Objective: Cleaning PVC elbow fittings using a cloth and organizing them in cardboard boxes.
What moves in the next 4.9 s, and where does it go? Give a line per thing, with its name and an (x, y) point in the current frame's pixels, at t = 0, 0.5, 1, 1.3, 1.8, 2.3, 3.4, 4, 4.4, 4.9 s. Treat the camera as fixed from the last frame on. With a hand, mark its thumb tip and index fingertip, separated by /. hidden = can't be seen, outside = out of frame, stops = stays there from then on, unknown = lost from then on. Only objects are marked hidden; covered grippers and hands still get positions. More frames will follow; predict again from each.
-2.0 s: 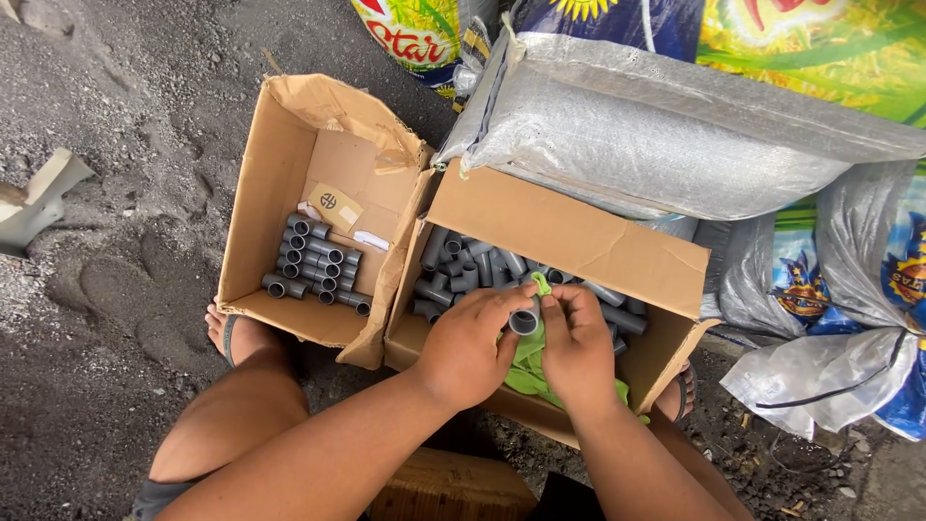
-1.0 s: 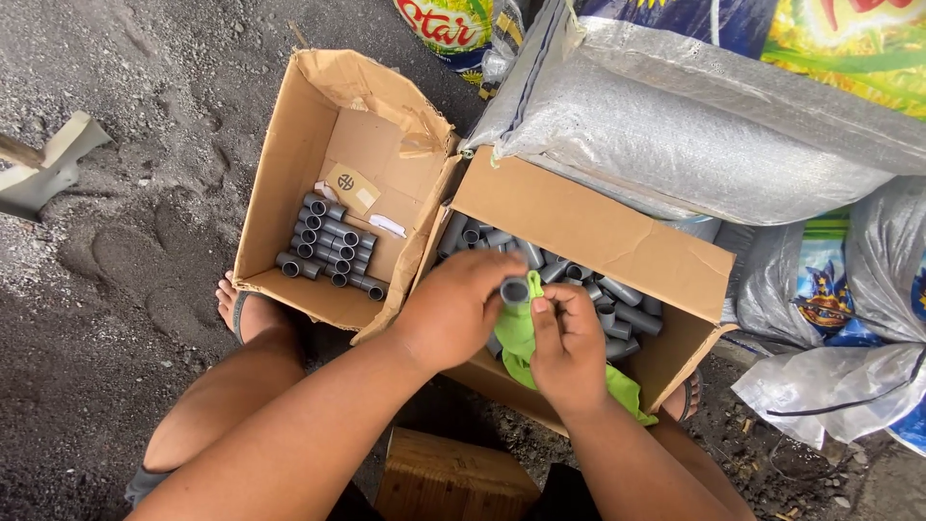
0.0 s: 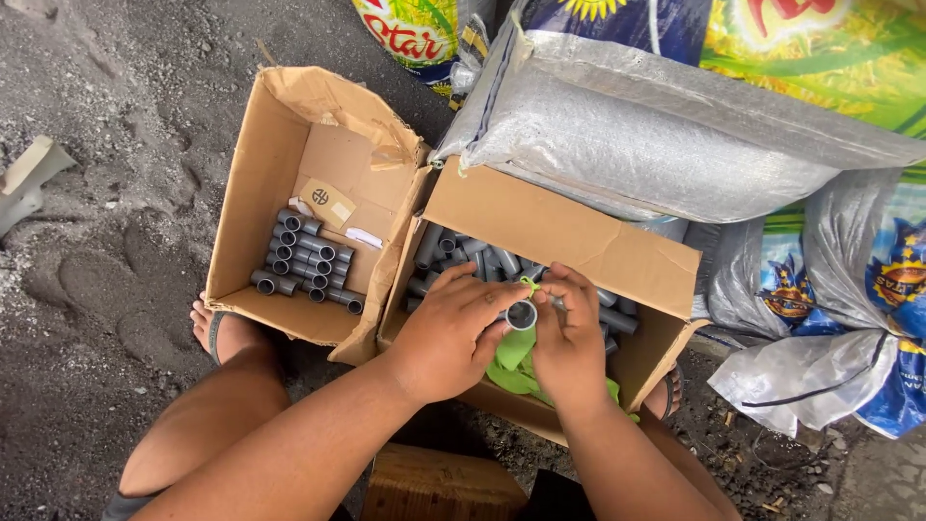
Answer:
gray PVC tee fitting: (521, 308) (501, 337) (492, 328) (486, 331) (487, 329) (499, 334) (500, 320) (487, 303) (486, 302) (496, 292)
lime green cloth: (521, 362) (572, 382) (576, 381) (581, 385) stops
left hand: (504, 321)/(530, 290) (504, 302)/(512, 283) (502, 292)/(498, 287) (504, 293)/(500, 289) (486, 287)/(493, 286) (496, 295)/(488, 306) (519, 308)/(504, 301) (505, 296)/(496, 295) (500, 285)/(497, 288) (485, 283)/(481, 283)
right hand: (545, 294)/(538, 296) (528, 311)/(524, 312) (516, 318)/(512, 314) (506, 333)/(506, 327) (508, 327)/(508, 321) (520, 312)/(514, 309) (534, 299)/(529, 298) (504, 331)/(503, 321) (513, 321)/(508, 316) (525, 320)/(521, 315)

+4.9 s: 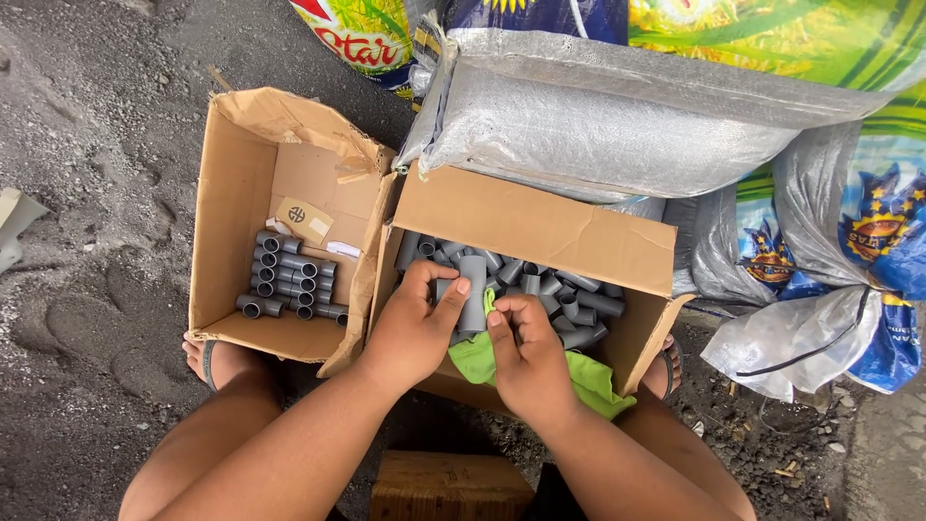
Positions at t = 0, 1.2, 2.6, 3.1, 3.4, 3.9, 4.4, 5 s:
left hand: (455, 285)/(454, 285) (472, 297)/(479, 312) (459, 289)/(461, 320) (463, 294)/(473, 301) (466, 295)/(471, 280) (464, 292)/(472, 272) (458, 287)/(465, 282) (464, 291)/(468, 317)
right hand: (501, 317)/(497, 312) (501, 305)/(499, 301) (483, 318)/(483, 300) (479, 322)/(477, 306) (492, 309)/(489, 295) (493, 303)/(488, 292) (480, 316)/(476, 309) (485, 309)/(486, 299)

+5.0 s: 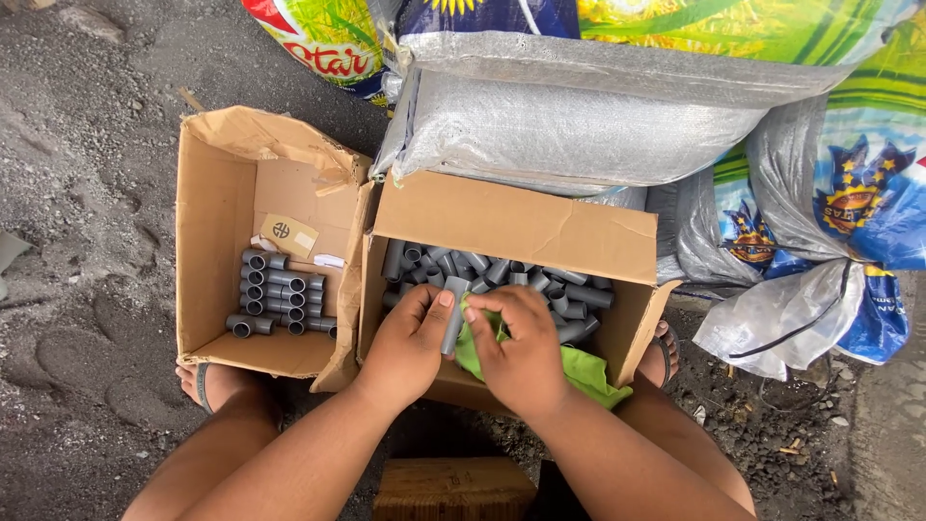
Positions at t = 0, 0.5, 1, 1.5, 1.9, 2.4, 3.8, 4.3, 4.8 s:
gray PVC tee fitting: (451, 311) (449, 308) (441, 304) (436, 300) (444, 296) (453, 303) (471, 450) (485, 367) (502, 317)
lime green cloth: (564, 368) (562, 367) (559, 372) (557, 373) (558, 374) (566, 383) (601, 472) (530, 457) (497, 392)
left hand: (447, 294)/(453, 320) (439, 294)/(450, 308) (445, 295)/(439, 295) (448, 299)/(441, 295) (451, 301)/(448, 286) (454, 310)/(459, 288) (460, 446)/(466, 392) (461, 387)/(476, 365) (442, 313)/(454, 297)
right hand: (469, 311)/(469, 301) (472, 310)/(470, 300) (471, 314)/(467, 308) (461, 322)/(460, 320) (464, 318)/(463, 314) (469, 328)/(469, 322) (462, 468)/(490, 385) (480, 388)/(483, 372) (517, 335)/(545, 344)

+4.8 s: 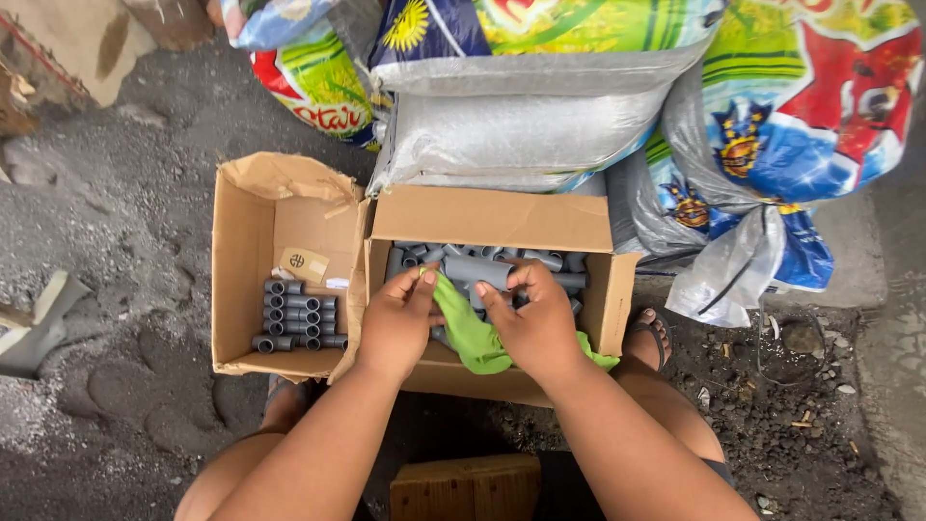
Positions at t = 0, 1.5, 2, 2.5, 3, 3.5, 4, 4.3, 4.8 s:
gray PVC tee fitting: (476, 275) (450, 271) (456, 261) (453, 261) (462, 266) (464, 269) (461, 271) (463, 278) (474, 283)
lime green cloth: (480, 339) (485, 309) (480, 324) stops
left hand: (426, 274)/(437, 265) (435, 282)/(424, 262) (438, 286)/(428, 267) (441, 281)/(438, 266) (449, 286)/(438, 269) (452, 285)/(442, 276) (448, 287)/(436, 277) (447, 288)/(438, 277) (460, 293)/(447, 279)
right hand: (490, 288)/(514, 293) (433, 304)/(459, 260) (442, 290)/(467, 253) (443, 292)/(463, 257) (457, 285)/(472, 260) (459, 278)/(473, 263) (456, 277)/(468, 259) (455, 275)/(467, 265) (479, 259)/(476, 269)

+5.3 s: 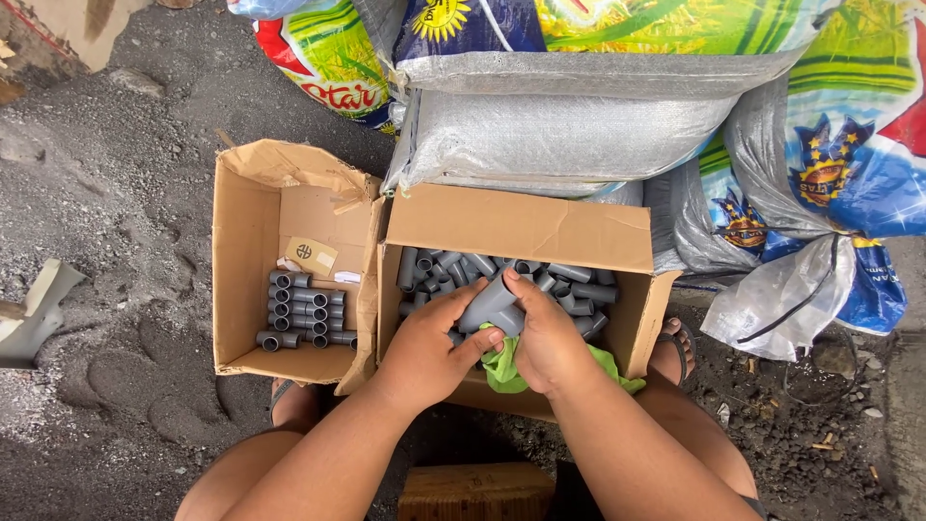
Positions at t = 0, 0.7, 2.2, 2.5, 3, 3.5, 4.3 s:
gray PVC tee fitting: (492, 304) (471, 300) (466, 307) (465, 308) (464, 305) (461, 309) (463, 317)
lime green cloth: (509, 366) (515, 360) (535, 361) (522, 359) (576, 366) (572, 368) (525, 366)
left hand: (495, 325)/(484, 277) (484, 313)/(470, 286) (477, 321)/(474, 278) (474, 318)/(470, 282) (470, 313)/(470, 284) (470, 320)/(473, 284) (465, 322)/(459, 309)
right hand: (510, 274)/(495, 286) (505, 299)/(500, 298) (498, 296)/(485, 287) (497, 293)/(493, 280) (483, 310)/(471, 300) (471, 313)/(460, 304) (486, 304)/(475, 292)

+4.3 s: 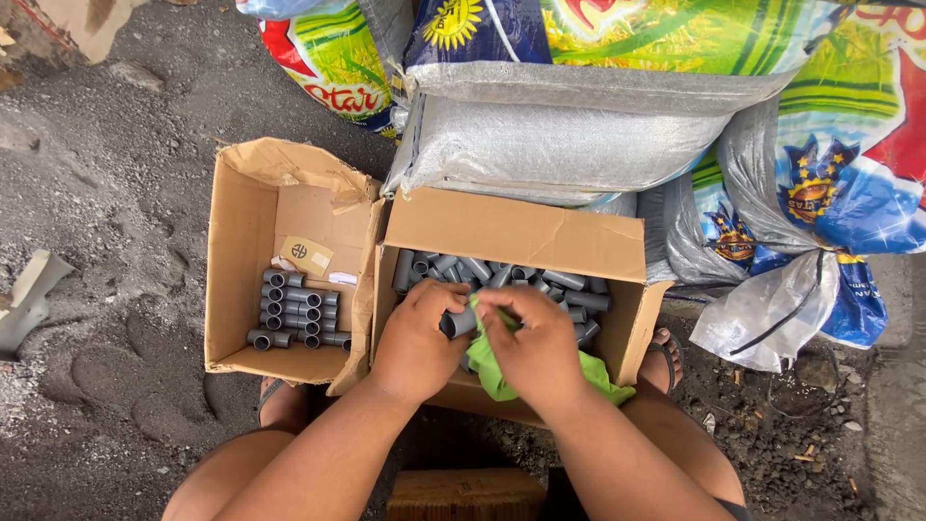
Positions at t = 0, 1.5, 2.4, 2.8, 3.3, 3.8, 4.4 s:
lime green cloth: (521, 369) (566, 368) (512, 370) stops
left hand: (462, 325)/(456, 312) (469, 322)/(471, 289) (480, 333)/(470, 298) (481, 332)/(472, 295) (480, 332)/(473, 295) (474, 326)/(465, 290) (456, 294)/(462, 307)
right hand: (484, 307)/(474, 294) (470, 311)/(465, 303) (489, 307)/(478, 296) (488, 307)/(481, 297) (504, 297)/(499, 289) (502, 302)/(490, 293) (488, 311)/(483, 298)

